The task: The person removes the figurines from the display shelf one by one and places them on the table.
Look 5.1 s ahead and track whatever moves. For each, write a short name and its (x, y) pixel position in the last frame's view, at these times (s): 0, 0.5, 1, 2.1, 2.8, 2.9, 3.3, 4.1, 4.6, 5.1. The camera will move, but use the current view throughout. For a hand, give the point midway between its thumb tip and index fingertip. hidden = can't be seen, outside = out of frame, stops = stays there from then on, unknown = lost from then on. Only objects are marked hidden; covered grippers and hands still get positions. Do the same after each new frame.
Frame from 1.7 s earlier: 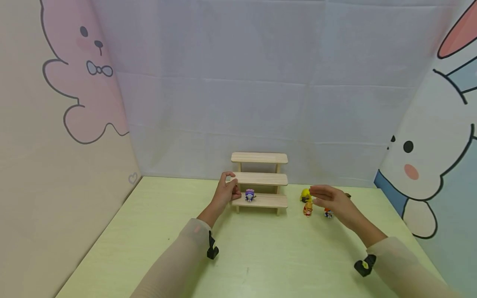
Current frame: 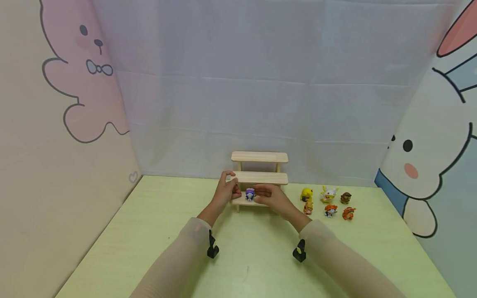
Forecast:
purple figurine: (250, 195) (250, 194) (252, 194) (272, 199) (294, 205) (297, 207) (307, 215) (310, 223) stops
right hand: (252, 192) (246, 192) (247, 192) (269, 196) (290, 204) (293, 206) (303, 213) (306, 222) (306, 221) (311, 216)

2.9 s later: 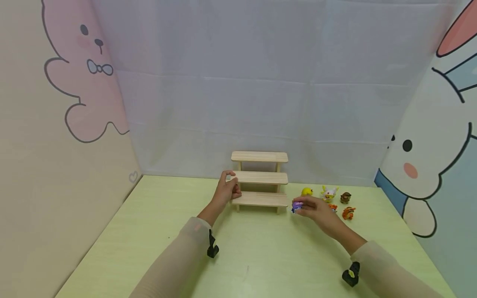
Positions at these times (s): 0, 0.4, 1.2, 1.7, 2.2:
purple figurine: (297, 207) (307, 215) (310, 223) stops
right hand: (294, 206) (304, 213) (306, 222) (306, 221) (311, 216)

